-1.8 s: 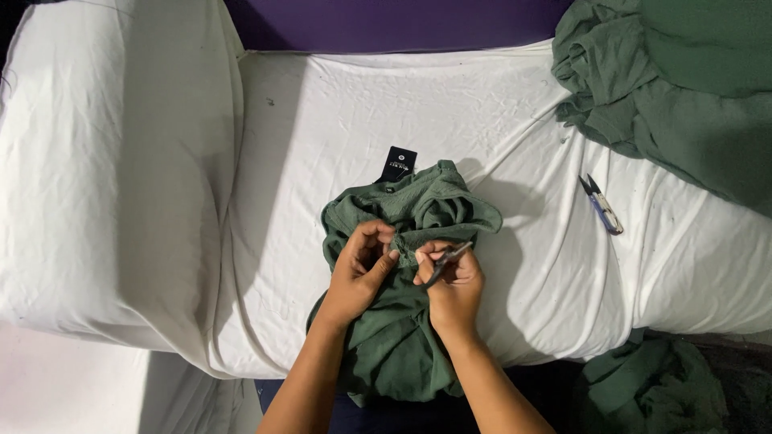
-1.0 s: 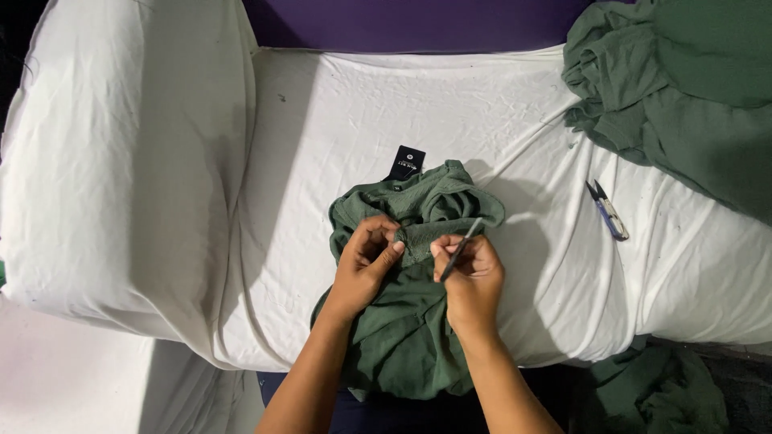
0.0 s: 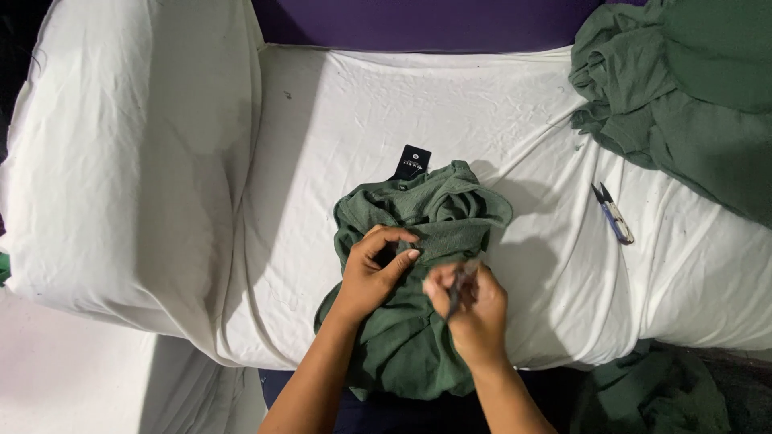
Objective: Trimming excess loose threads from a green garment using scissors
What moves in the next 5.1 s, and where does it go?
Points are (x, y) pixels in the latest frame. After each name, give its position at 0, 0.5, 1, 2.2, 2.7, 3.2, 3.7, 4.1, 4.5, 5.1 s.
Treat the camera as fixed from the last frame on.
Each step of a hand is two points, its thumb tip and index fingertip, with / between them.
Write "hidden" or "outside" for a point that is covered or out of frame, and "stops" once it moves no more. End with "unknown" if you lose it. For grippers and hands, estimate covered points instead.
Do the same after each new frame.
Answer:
black-handled scissors: (460, 285) (418, 252) (422, 261) (434, 288) (435, 287) (448, 241) (440, 249) (456, 257) (435, 301) (426, 295)
left hand: (416, 251)/(415, 239) (412, 250)/(408, 233) (406, 251)/(404, 231) (404, 246)/(403, 234) (404, 246)/(403, 235) (401, 242)/(407, 227) (408, 241)/(415, 235) (399, 243)/(400, 245) (397, 244)/(399, 248) (400, 246)/(402, 251)
right hand: (427, 285)/(441, 284) (413, 249)/(429, 256) (420, 259)/(428, 262) (438, 300)/(431, 324) (439, 299)/(431, 325) (425, 245)/(438, 230) (421, 250)/(431, 246) (428, 256)/(448, 258) (425, 315)/(427, 334) (421, 308)/(423, 331)

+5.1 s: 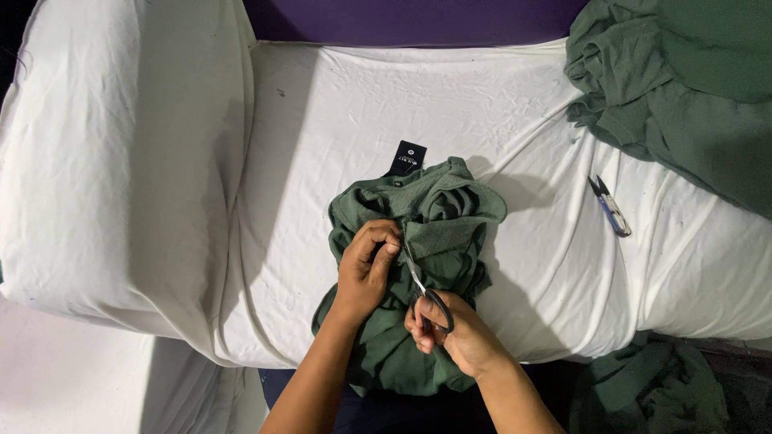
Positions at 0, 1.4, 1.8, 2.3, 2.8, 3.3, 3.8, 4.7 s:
black-handled scissors: (422, 289) (474, 262) (470, 256) (471, 258) (461, 264) (440, 289) (435, 281) (465, 254)
left hand: (395, 241)/(397, 247) (428, 256)/(420, 241) (427, 256)/(421, 241) (418, 242)/(427, 242) (406, 246)/(408, 252) (408, 241)/(412, 248) (411, 251)/(415, 256) (437, 249)/(433, 237)
right hand: (417, 302)/(420, 326) (442, 266)/(450, 266) (434, 249)/(444, 259) (432, 252)/(447, 265) (426, 281)/(436, 286) (441, 306)/(438, 328) (436, 298)/(440, 320) (438, 253)/(453, 268)

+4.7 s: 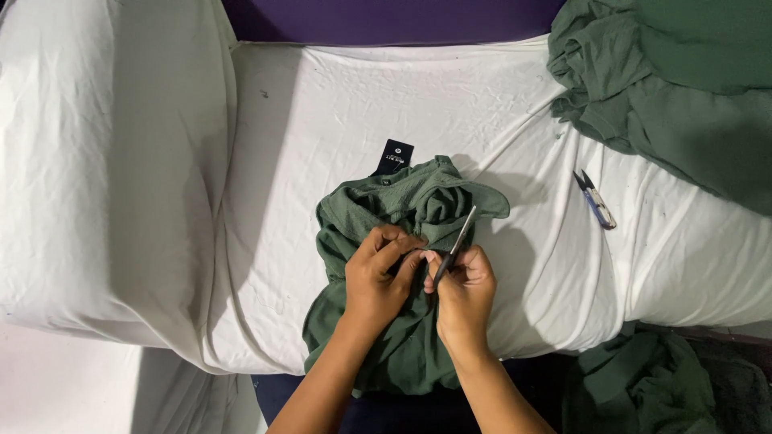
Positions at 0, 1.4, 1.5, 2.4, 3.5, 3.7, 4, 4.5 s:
black-handled scissors: (454, 251) (426, 299) (425, 298) (461, 280) (451, 257) (451, 257) (438, 278) (442, 304)
left hand: (425, 247)/(421, 235) (392, 246)/(396, 252) (392, 248)/(396, 254) (386, 257)/(390, 267) (402, 251)/(405, 254) (403, 253)/(404, 256) (402, 254)/(403, 259) (412, 258)/(416, 249)
right hand: (427, 251)/(442, 265) (427, 316)/(424, 335) (427, 313)/(424, 335) (443, 294)/(445, 303) (427, 260)/(441, 271) (426, 259)/(443, 276) (416, 294)/(433, 293) (446, 322)/(441, 344)

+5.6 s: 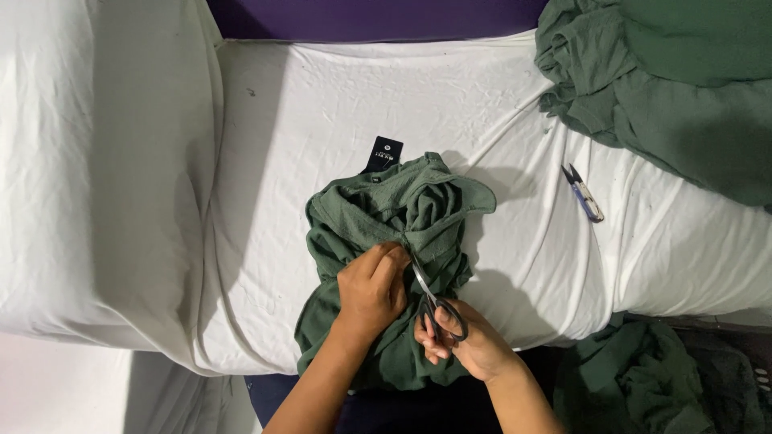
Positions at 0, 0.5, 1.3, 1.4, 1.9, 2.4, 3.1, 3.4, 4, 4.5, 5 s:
black-handled scissors: (429, 297) (453, 287) (455, 239) (453, 240) (451, 234) (453, 236) (424, 253) (422, 251) (423, 255) (434, 254) (435, 232)
left hand: (390, 256)/(402, 258) (390, 255)/(396, 257) (402, 233)/(404, 230) (400, 231)/(405, 228) (396, 232)/(402, 226) (402, 235)/(407, 224) (401, 223)/(402, 228) (399, 225)/(401, 230) (398, 226)/(399, 230) (395, 223)/(397, 226) (400, 220)/(401, 217)
right hand: (436, 309)/(432, 335) (453, 310)/(449, 319) (426, 245)/(439, 250) (424, 247)/(437, 250) (423, 241)/(434, 246) (426, 244)/(438, 247) (411, 281)/(445, 274) (410, 278)/(443, 271) (419, 275)/(445, 276) (420, 276)/(449, 274) (416, 237)/(449, 224)

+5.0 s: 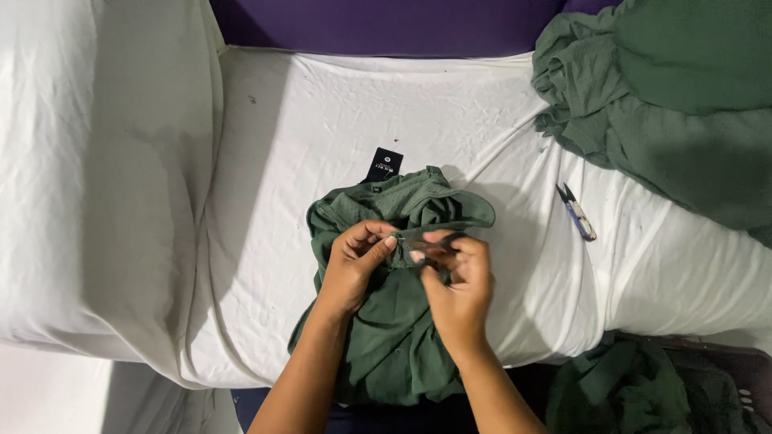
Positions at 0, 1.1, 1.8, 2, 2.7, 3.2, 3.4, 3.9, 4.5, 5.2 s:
black-handled scissors: (434, 248) (431, 245) (445, 235) (446, 235) (441, 260) (439, 238) (423, 233) (433, 252) (414, 267) (413, 267)
left hand: (399, 235)/(400, 232) (393, 234)/(396, 223) (393, 253)/(399, 223) (394, 251)/(400, 224) (408, 236)/(404, 228) (394, 239)/(396, 221) (390, 238)/(390, 218) stops
right hand: (415, 253)/(448, 241) (413, 252)/(441, 251) (424, 239)/(442, 240) (425, 241)/(441, 240) (428, 275)/(442, 266) (421, 252)/(444, 257) (407, 243)/(433, 244) (413, 267)/(443, 270) (414, 294)/(443, 285) (412, 292)/(440, 289)

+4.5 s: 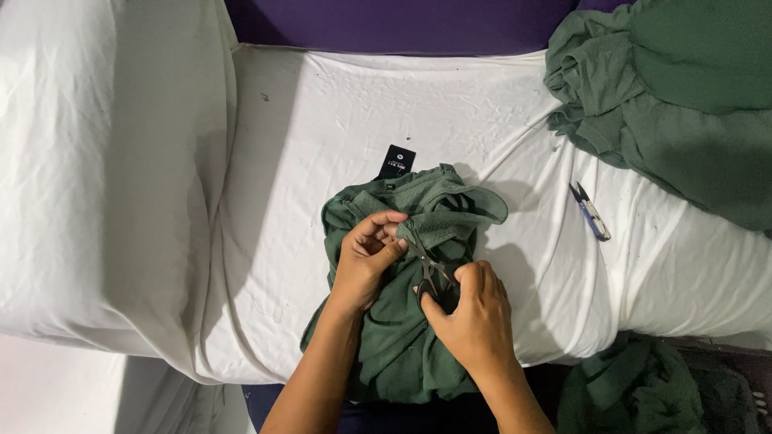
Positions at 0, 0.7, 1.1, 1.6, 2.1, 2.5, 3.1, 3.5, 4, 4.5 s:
black-handled scissors: (428, 265) (427, 265) (430, 267) (429, 264) (432, 267) (453, 271) (441, 231) (473, 256) (426, 232) (442, 275)
left hand: (405, 240)/(405, 219) (406, 240)/(404, 220) (406, 241)/(404, 221) (408, 244)/(407, 224) (409, 244)/(406, 225) (409, 243)/(406, 223) (408, 240)/(407, 224) (406, 235)/(406, 224) (399, 235)/(402, 237) (395, 237)/(398, 243)
right hand: (428, 292)/(458, 283) (426, 291)/(454, 287) (430, 294)/(456, 292) (430, 292)/(458, 285) (436, 294)/(456, 291) (436, 288)/(470, 282) (432, 244)/(464, 233) (460, 274)/(493, 261) (429, 245)/(450, 231) (431, 295)/(437, 290)

